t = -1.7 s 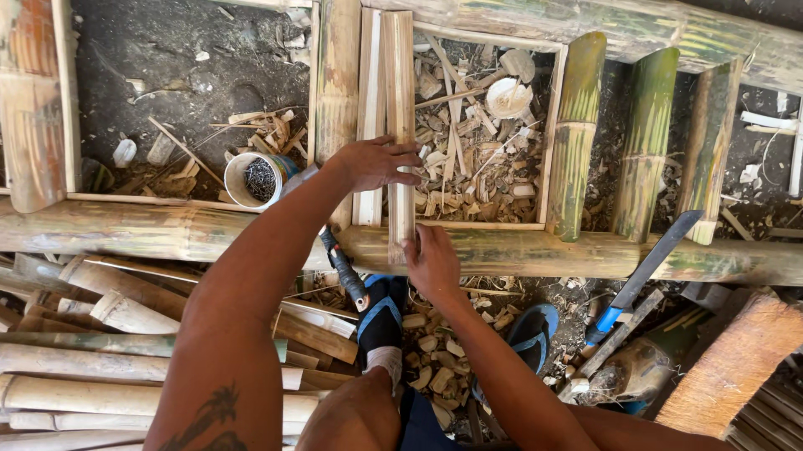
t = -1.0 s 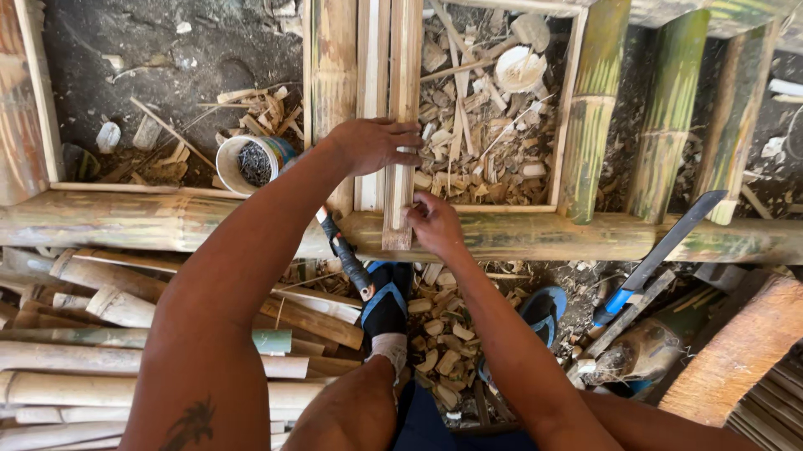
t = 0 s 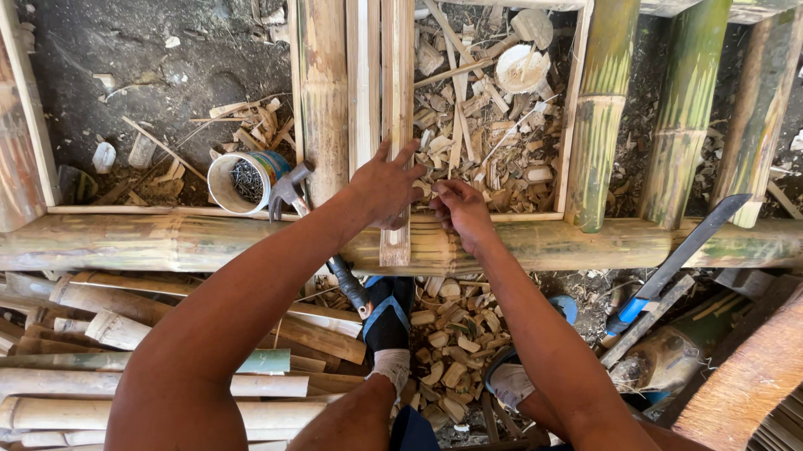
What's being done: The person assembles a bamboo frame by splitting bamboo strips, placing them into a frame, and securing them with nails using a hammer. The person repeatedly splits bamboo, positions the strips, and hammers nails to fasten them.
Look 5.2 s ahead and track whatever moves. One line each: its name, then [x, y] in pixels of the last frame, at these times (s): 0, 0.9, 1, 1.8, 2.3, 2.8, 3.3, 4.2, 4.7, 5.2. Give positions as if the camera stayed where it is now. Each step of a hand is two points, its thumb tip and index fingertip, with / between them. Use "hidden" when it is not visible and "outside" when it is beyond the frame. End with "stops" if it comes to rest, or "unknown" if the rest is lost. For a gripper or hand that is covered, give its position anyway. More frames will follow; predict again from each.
tan split bamboo slat: [397, 123] [407, 102] [418, 103] [582, 234] [589, 235] [648, 284] [632, 305] [594, 290] [597, 285] [614, 259]
blue-handled machete: [674, 266] [674, 266] [674, 266] [701, 246] [690, 244] [791, 230] [731, 231] [716, 235] [697, 228] [611, 303]
small wooden stool: [749, 370] [749, 370] [749, 370] [749, 370] [749, 370] [749, 370] [749, 370] [749, 370] [749, 370] [747, 397]
left hand: [396, 227]/[417, 194] [418, 232]/[418, 203] [445, 231]/[445, 198] [688, 258]/[650, 238] [683, 262]/[650, 211] [623, 310]/[612, 293] [630, 314]/[628, 299] [581, 311]/[588, 300] [591, 303]/[595, 293] [613, 281]/[606, 257]
right hand: [441, 189]/[432, 189] [622, 216]/[624, 209] [655, 236]/[659, 227] [678, 317]/[699, 306] [678, 310]/[696, 302] [731, 308]/[750, 307] [699, 299]/[726, 299] [683, 303]/[699, 306] [669, 295]/[682, 299] [683, 360]/[775, 396]

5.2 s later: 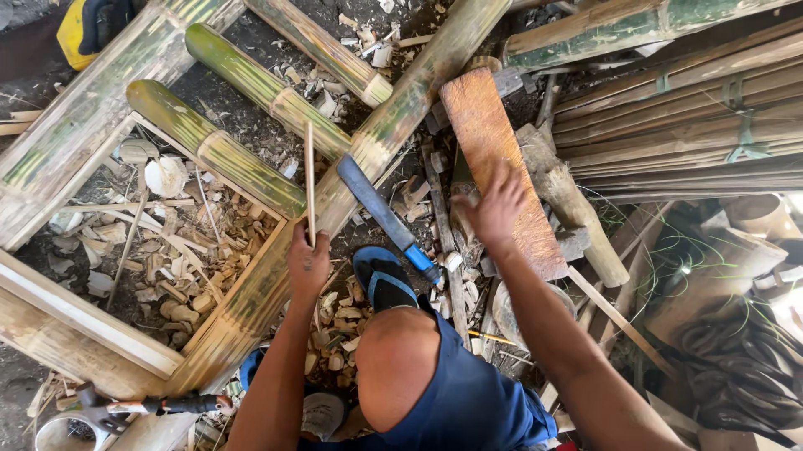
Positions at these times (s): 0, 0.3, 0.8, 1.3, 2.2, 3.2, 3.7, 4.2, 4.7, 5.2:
tan split bamboo slat: [311, 219] [289, 222] [293, 207] [279, 231] [269, 255] [70, 323] [79, 324] [34, 355] [34, 355] [75, 322]
small wooden stool: [502, 175] [516, 173] [450, 115] [464, 119] [460, 88] stops
claw hammer with black grip: [148, 405] [148, 405] [148, 405] [148, 405] [148, 405] [148, 405] [148, 405] [148, 405] [176, 347] [224, 358]
left hand: [324, 232]/[312, 221] [305, 240]/[291, 227] [306, 227]/[294, 212] [295, 250]/[283, 237] [286, 262]/[261, 235] outside outside outside [94, 418]/[95, 414] [172, 371]/[171, 364]
right hand: [453, 200]/[501, 162] [489, 203]/[521, 145] [455, 170]/[447, 99] [455, 165]/[450, 96] [342, 221]/[338, 185] [151, 339]/[153, 314] [154, 338]/[161, 313] [121, 353]/[112, 328] [194, 369]/[178, 353] [224, 376]/[218, 364]

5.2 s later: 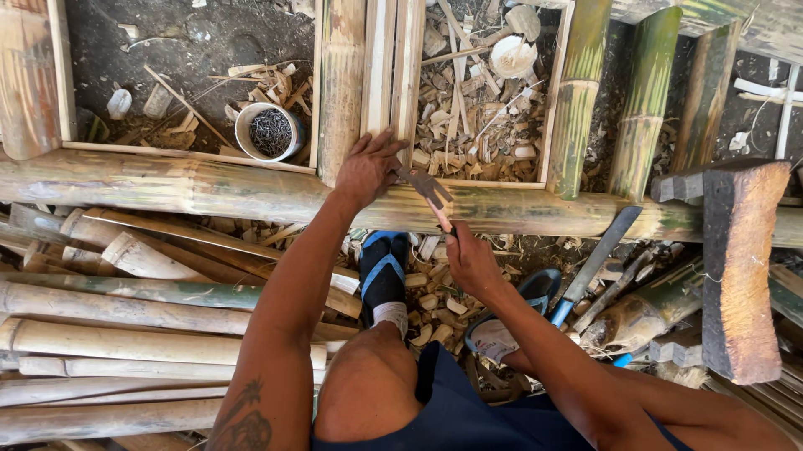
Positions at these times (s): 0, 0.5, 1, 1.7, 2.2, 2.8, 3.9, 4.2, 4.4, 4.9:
claw hammer with black grip: [442, 219] [444, 213] [446, 221] [436, 212] [416, 158] [424, 109] [438, 11] [442, 6] outside outside
left hand: [397, 180]/[397, 173] [397, 182]/[394, 179] [378, 169]/[404, 144] [374, 162]/[402, 138] [275, 117]/[276, 113] [271, 126]/[268, 124] outside outside [425, 61]/[391, 2] [415, 62]/[394, 2]
right hand: [448, 234]/[449, 222] [448, 229]/[453, 227] [448, 233]/[450, 218] [443, 227]/[450, 221] [418, 173]/[427, 177] [421, 113]/[428, 130] [443, 8]/[450, 14] [448, 8]/[452, 19] outside outside/[447, 6]

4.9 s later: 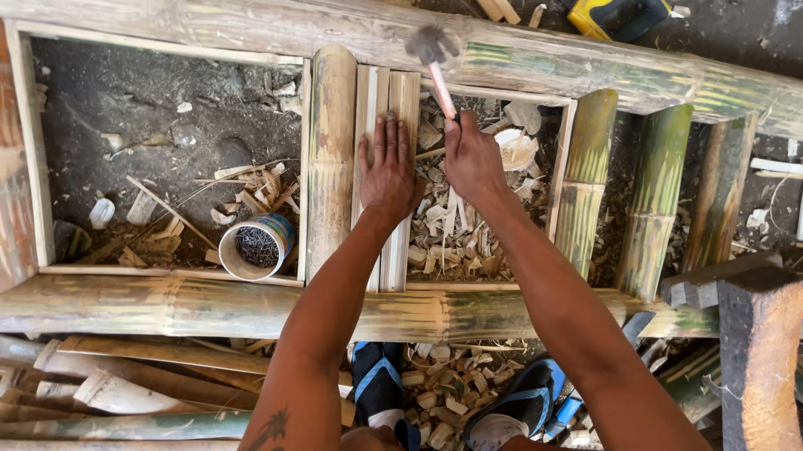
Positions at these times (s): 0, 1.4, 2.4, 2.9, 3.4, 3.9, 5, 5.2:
tan split bamboo slat: [399, 179] [412, 163] stops
pale split bamboo slat: hidden hidden outside [435, 232] [456, 182] [453, 188] stops
claw hammer with black grip: [445, 100] [492, 231] stops
left hand: [420, 179]/[399, 121] outside/[196, 443] outside [419, 213]/[417, 188] [436, 190]/[431, 168] [441, 201]/[450, 167] [268, 244]/[257, 237] [273, 237]/[259, 235]
right hand: [452, 133]/[456, 133] [300, 410]/[284, 392] [313, 435]/[299, 419] [428, 288]/[431, 274] [440, 244]/[444, 236] [439, 252]/[446, 237] stops

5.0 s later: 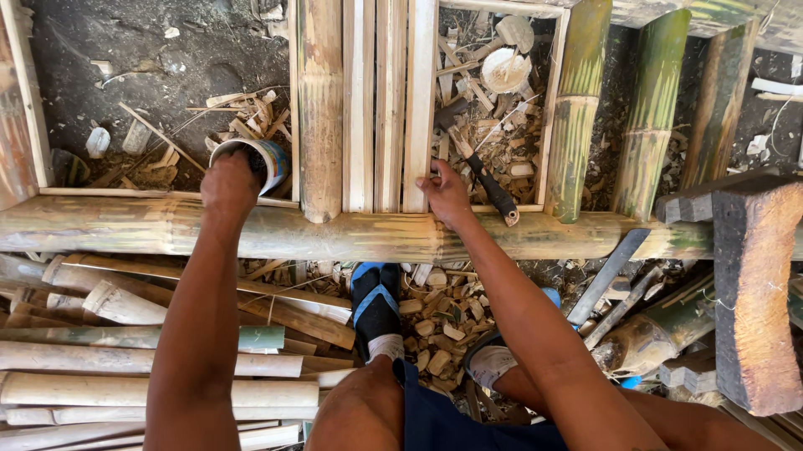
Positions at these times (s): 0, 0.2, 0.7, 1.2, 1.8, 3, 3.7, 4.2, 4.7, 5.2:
claw hammer with black grip: [477, 165] [477, 165] [480, 159] [470, 247] [461, 247] [456, 235] [393, 139] [439, 126] [457, 87] [461, 45]
left hand: [246, 174]/[235, 169] [250, 167]/[237, 166] [377, 179]/[387, 172] [416, 213]/[417, 210] [411, 208]/[427, 187] [408, 200]/[424, 176] [253, 155]/[252, 153] [227, 165]/[227, 164] [386, 6]/outside outside
right hand: [418, 178]/[425, 168] [417, 177]/[425, 167] [486, 190]/[496, 185] [476, 275]/[482, 268] [464, 275]/[472, 269] [456, 263]/[466, 258] [393, 157]/[403, 157] [435, 137]/[439, 147] [453, 99]/[459, 107] [463, 61]/[470, 58]

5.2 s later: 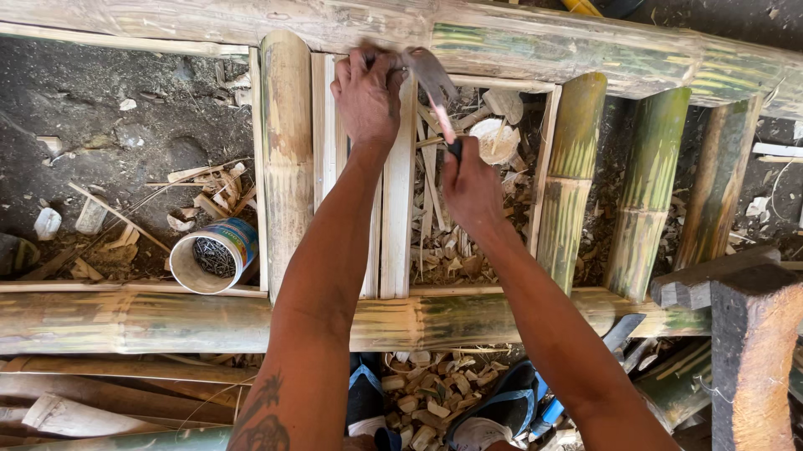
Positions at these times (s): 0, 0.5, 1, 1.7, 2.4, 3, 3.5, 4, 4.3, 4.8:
pale split bamboo slat: [398, 179] [396, 177] [399, 181] [395, 183] [393, 173] [380, 177] stops
claw hammer with black grip: [448, 129] [465, 124] [456, 135] [433, 124] [438, 114] [273, 320] outside stops
left hand: [402, 75]/[396, 65] [429, 168]/[388, 103] [423, 181]/[394, 118] [418, 174]/[391, 115] [415, 182]/[387, 132] [224, 424]/[222, 405] outside outside outside outside
right hand: [450, 152]/[458, 147] [461, 152]/[468, 153] [448, 155]/[452, 151] [437, 156]/[445, 150] [439, 142]/[446, 132] [292, 309]/[286, 286] outside outside outside outside

